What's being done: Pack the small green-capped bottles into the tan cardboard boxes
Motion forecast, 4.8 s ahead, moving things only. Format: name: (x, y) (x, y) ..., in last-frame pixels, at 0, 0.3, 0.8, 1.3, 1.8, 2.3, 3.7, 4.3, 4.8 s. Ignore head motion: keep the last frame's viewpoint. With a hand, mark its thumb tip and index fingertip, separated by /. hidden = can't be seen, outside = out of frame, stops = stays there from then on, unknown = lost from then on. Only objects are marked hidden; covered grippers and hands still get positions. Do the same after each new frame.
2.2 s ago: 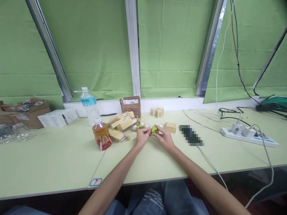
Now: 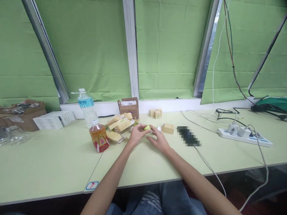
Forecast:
green plastic cap: (147, 128) (138, 129) (134, 132) (129, 136) stops
small tan cardboard box: (168, 128) (168, 128) (165, 128) (154, 127) (155, 129) (153, 132) (153, 134) stops
left hand: (151, 131)/(147, 127) (139, 132)/(139, 129) (134, 133)/(135, 133) (153, 133)/(153, 122) (154, 132)/(153, 124) (153, 135)/(154, 128) (153, 136)/(155, 128) (151, 136)/(153, 128) (150, 136)/(153, 132)
right hand: (148, 136)/(149, 126) (163, 127)/(160, 125) (166, 131)/(168, 127) (155, 131)/(155, 121) (156, 132)/(152, 125) (155, 133)/(149, 125) (156, 134)/(149, 126) (153, 135)/(148, 126) (152, 136)/(148, 127)

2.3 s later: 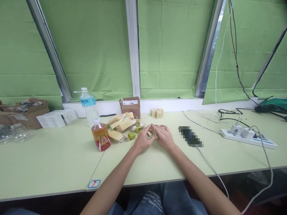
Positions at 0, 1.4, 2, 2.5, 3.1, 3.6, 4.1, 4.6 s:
left hand: (155, 135)/(156, 128) (155, 136)/(156, 128) (153, 136)/(154, 127) (152, 136)/(155, 132) (150, 131)/(151, 131) (153, 132)/(152, 137) (153, 132)/(153, 124) (149, 128)/(152, 127)
right hand: (157, 133)/(151, 124) (158, 134)/(150, 126) (155, 135)/(149, 125) (153, 136)/(150, 126) (151, 137)/(150, 129) (154, 134)/(152, 126) stops

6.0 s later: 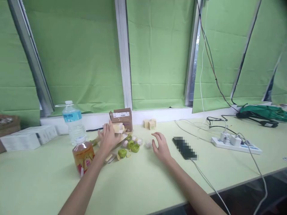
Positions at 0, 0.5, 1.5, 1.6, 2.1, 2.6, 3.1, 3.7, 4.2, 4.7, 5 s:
small tan cardboard box: (117, 128) (109, 128) (111, 133) stops
small tan cardboard box: (152, 125) (152, 124) (158, 143) (157, 142) (150, 149) (148, 152) (150, 154) (150, 154) (152, 152) stops
left hand: (120, 132)/(113, 120) (119, 141)/(125, 136) (152, 158)/(156, 151) (152, 153)/(154, 145) (151, 150)/(146, 143) (148, 147)/(146, 145) (150, 156)/(149, 145) (145, 158)/(147, 149) (149, 151)/(147, 156) (149, 153)/(150, 153) (149, 152)/(150, 149)
right hand: (154, 141)/(151, 135) (149, 127)/(153, 122) (158, 147)/(159, 141) (159, 147)/(158, 140) (155, 153)/(150, 138) (150, 157)/(144, 144) (152, 158)/(145, 148) (152, 159)/(144, 149) (152, 157)/(147, 146) stops

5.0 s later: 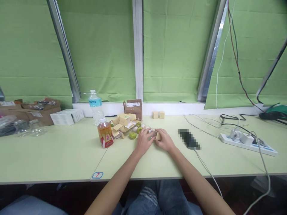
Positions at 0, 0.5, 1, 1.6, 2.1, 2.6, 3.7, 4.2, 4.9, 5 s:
small tan cardboard box: (157, 136) (155, 136) (160, 130) (165, 135) stops
small clear bottle with white insert: hidden hidden (143, 130) (144, 130) (151, 134) (151, 134) (150, 133) (149, 140) stops
left hand: (154, 137)/(155, 134) (152, 135)/(154, 136) (144, 129)/(145, 130) (146, 128)/(145, 132) (152, 132)/(152, 128) (148, 136)/(154, 131) (140, 125)/(141, 127) (140, 126)/(141, 128) (143, 126)/(143, 128) (143, 127)/(144, 128)
right hand: (157, 140)/(154, 131) (156, 142)/(152, 132) (160, 134)/(162, 125) (152, 138)/(148, 130) (152, 136)/(150, 127) (151, 137)/(148, 131) (150, 136)/(149, 129) (168, 127)/(172, 122) (148, 141)/(143, 133) (149, 140)/(145, 132)

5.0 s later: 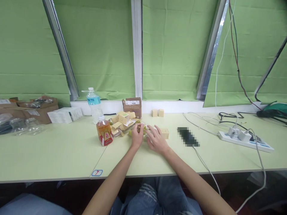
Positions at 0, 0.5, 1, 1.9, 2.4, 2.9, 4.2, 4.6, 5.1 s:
green plastic cap: (144, 128) (146, 130) (149, 130) (152, 131) (151, 132) (151, 131) (152, 132) (152, 130) (143, 129)
left hand: (143, 125)/(143, 126) (145, 125)/(145, 127) (153, 129)/(148, 129) (150, 127)/(150, 130) (150, 128)/(151, 130) (152, 128)/(150, 135) (152, 129)/(151, 135) (154, 131)/(153, 132) (141, 124)/(141, 123)
right hand: (149, 138)/(144, 130) (147, 138)/(144, 131) (150, 136)/(150, 126) (151, 135)/(151, 125) (151, 136)/(151, 126) (152, 136)/(152, 126) (151, 136)/(151, 126) (152, 135)/(152, 125) (155, 132)/(153, 129)

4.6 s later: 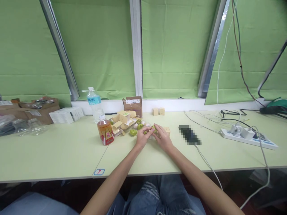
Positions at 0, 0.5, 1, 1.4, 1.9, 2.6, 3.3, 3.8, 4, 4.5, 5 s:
small tan cardboard box: (166, 131) (166, 131) (163, 131) (165, 125) (164, 128) (159, 128) (155, 128) (156, 131) stops
green plastic cap: (152, 128) (143, 128) (136, 134) (129, 139) stops
left hand: (155, 129)/(154, 130) (141, 123)/(142, 122) (143, 132)/(142, 135) (157, 136)/(156, 134) (148, 139)/(146, 128) (161, 137)/(158, 125) (152, 129)/(151, 126) (154, 136)/(155, 125) (152, 136)/(155, 126) stops
right hand: (153, 134)/(153, 124) (156, 131)/(154, 127) (158, 131)/(161, 129) (163, 124)/(167, 124) (164, 123)/(166, 125) (164, 122)/(154, 127) (157, 133)/(153, 122) (159, 136)/(154, 126) (158, 136)/(153, 127) (158, 137)/(152, 127) (159, 138)/(153, 128)

